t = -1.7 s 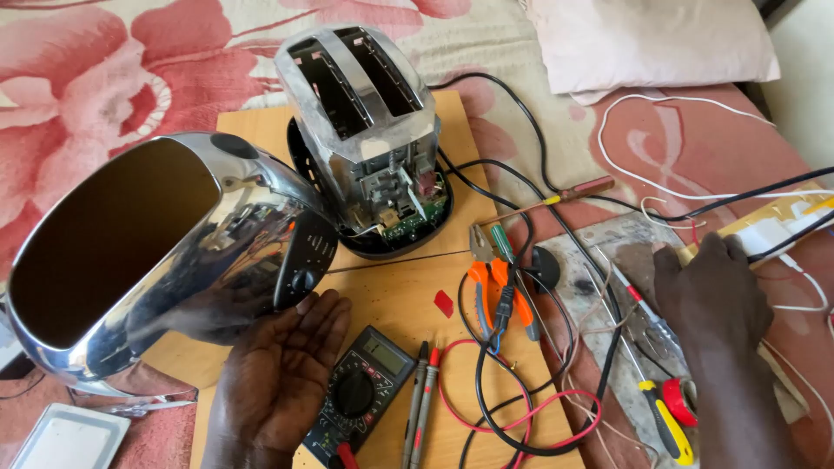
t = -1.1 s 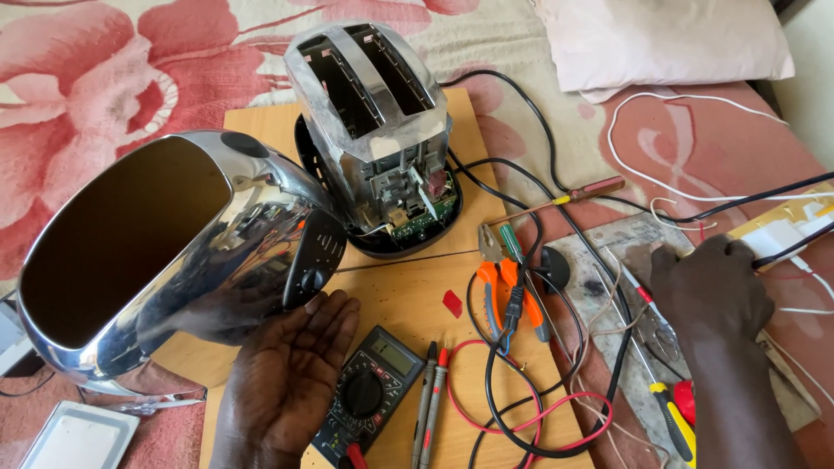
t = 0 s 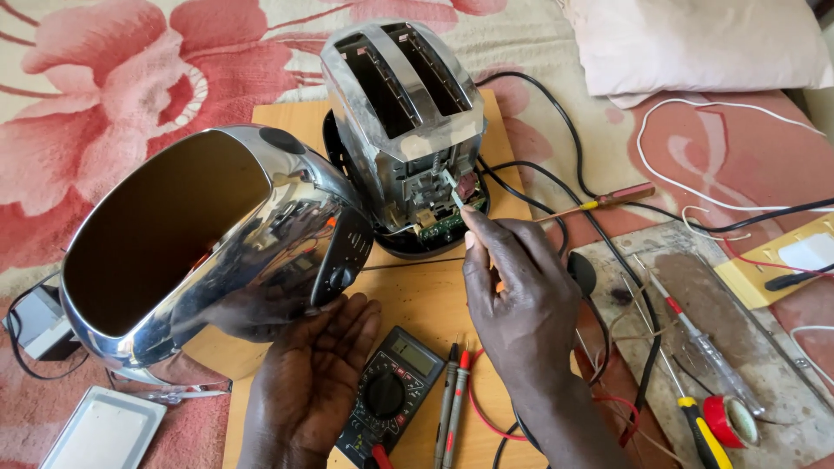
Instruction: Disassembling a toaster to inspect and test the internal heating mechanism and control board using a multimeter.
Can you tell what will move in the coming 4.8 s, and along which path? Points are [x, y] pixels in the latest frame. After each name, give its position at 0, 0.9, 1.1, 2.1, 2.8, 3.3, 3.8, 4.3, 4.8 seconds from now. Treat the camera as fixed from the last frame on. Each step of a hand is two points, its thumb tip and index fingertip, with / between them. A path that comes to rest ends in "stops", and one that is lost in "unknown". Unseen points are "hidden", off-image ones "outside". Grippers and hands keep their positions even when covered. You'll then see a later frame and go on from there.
metal toaster carriage lever: [455, 194] [452, 210] [452, 211] [459, 192] [456, 210] stops
left hand: [332, 308]/[345, 302] [336, 310]/[344, 296] [335, 309]/[343, 297] [334, 302]/[342, 295] [335, 304]/[343, 298] [334, 303]/[338, 297] [299, 314]/[331, 304] [265, 254]/[228, 215] [246, 224]/[235, 221]
right hand: [475, 235]/[468, 208] [473, 239]/[461, 222] [476, 240]/[462, 223] [449, 249]/[457, 210] [463, 257]/[459, 226] [383, 285]/[370, 237] [367, 278]/[361, 229] [369, 286]/[361, 234] [374, 282]/[367, 240]

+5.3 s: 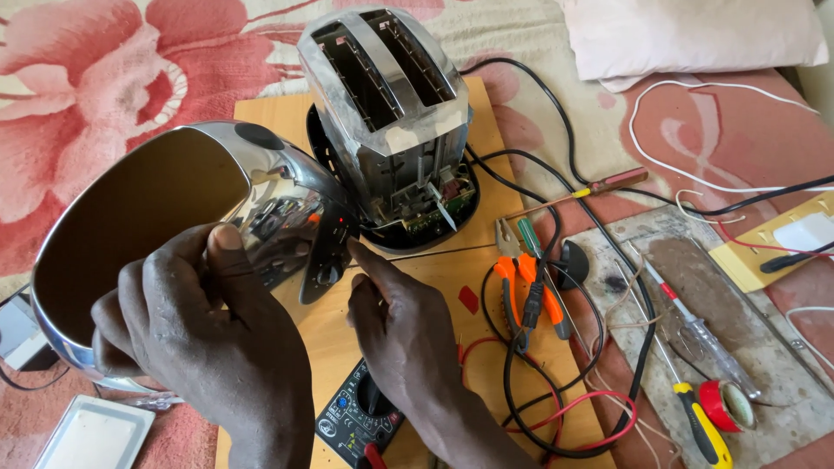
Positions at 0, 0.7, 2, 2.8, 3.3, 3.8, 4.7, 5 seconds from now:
left hand: [221, 231]/[222, 240] [222, 233]/[226, 247] [222, 227]/[230, 242] [234, 302]/[235, 295] [326, 321]/[333, 290] [336, 312]/[331, 294] [345, 290]/[342, 270] [338, 299]/[353, 274]
right hand: [359, 286]/[353, 241] [367, 288]/[360, 246] [365, 287]/[353, 257] [361, 274]/[355, 276] [344, 269]/[345, 290] [346, 266]/[345, 294] [347, 272]/[347, 291] [357, 275]/[359, 288]

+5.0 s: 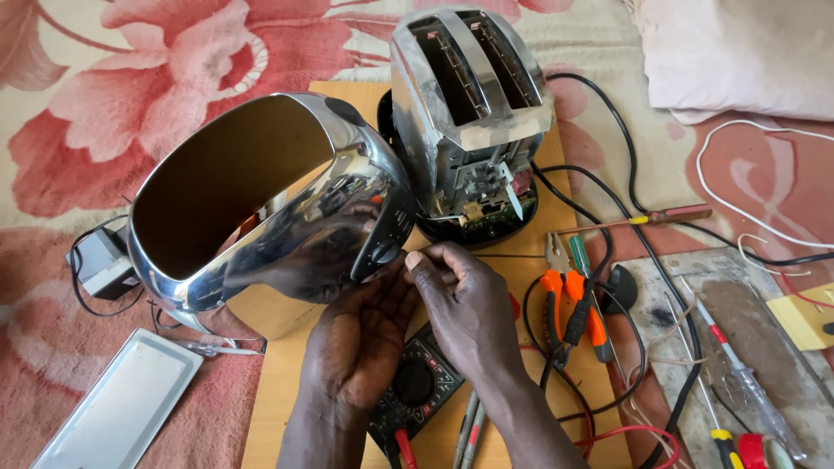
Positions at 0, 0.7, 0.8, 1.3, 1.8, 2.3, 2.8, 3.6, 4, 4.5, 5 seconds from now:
left hand: [382, 280]/[398, 259] [386, 277]/[400, 260] [385, 276]/[397, 253] [377, 274]/[398, 256] [381, 272]/[399, 257] [380, 276]/[400, 259] [376, 277]/[394, 261] [378, 264]/[391, 260] [387, 261]/[395, 244] [350, 236]/[328, 205] [348, 225]/[326, 194]
right hand: [410, 259]/[406, 272] [423, 256]/[417, 263] [419, 257]/[415, 266] [412, 259]/[409, 267] [412, 257]/[407, 259] [408, 261]/[404, 263] [406, 256]/[402, 258] [414, 251]/[412, 240] [402, 252]/[394, 244] [396, 258]/[394, 239] [396, 262]/[396, 237]

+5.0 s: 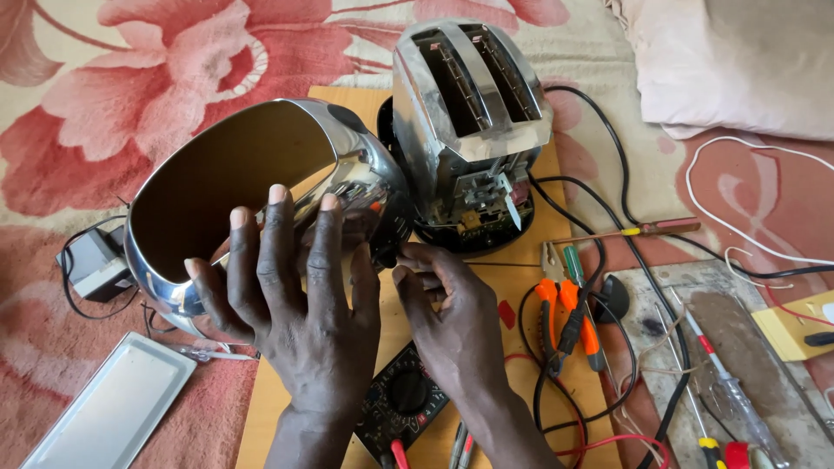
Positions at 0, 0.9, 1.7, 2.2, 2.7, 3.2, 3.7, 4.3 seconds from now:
metal toaster carriage lever: [511, 206] [511, 206] [511, 206] [511, 206] [514, 200] [502, 216] stops
right hand: [398, 273]/[398, 248] [412, 282]/[400, 277] [498, 247]/[495, 239] [512, 242]/[526, 214] [509, 246]/[519, 208] [514, 254]/[504, 228] [497, 255]/[501, 225] [416, 259]/[403, 242]

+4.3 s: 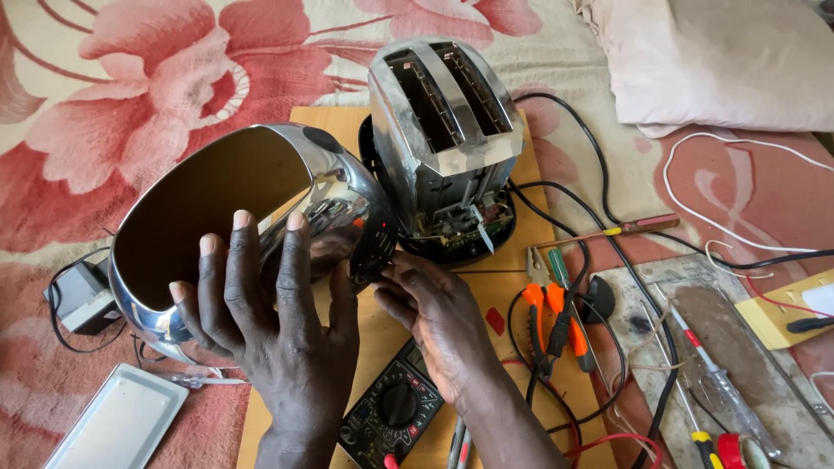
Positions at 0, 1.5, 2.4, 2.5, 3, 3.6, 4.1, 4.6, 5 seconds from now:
left hand: [338, 254]/[298, 224] [333, 252]/[319, 226] stops
right hand: [402, 272]/[389, 256] [390, 259]/[386, 265] [392, 258]/[384, 264] [393, 258]/[387, 266] [394, 270]/[384, 274] [361, 284]/[376, 276] [365, 289]/[382, 274] [397, 255]/[389, 265] [395, 252]/[387, 261]

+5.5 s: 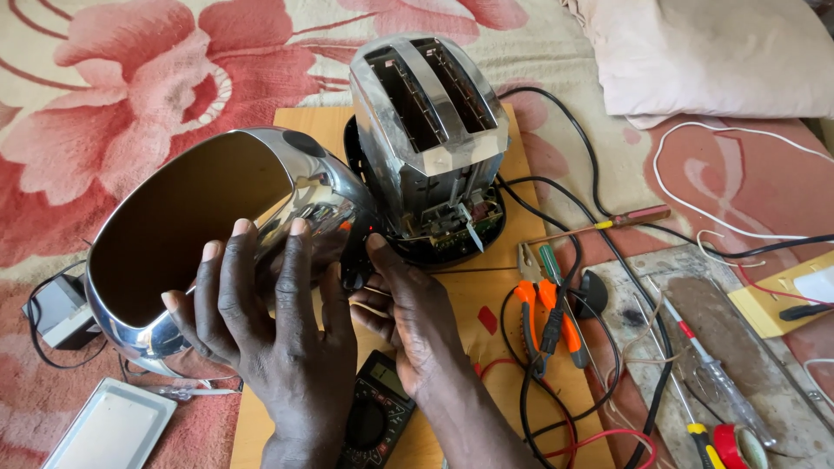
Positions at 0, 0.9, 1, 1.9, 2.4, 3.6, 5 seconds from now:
right hand: [376, 242]/[373, 268] [378, 267]/[371, 271] [384, 266]/[373, 270] [382, 250]/[372, 274] [377, 249]/[387, 281] [381, 251]/[364, 262] [381, 251]/[366, 263]

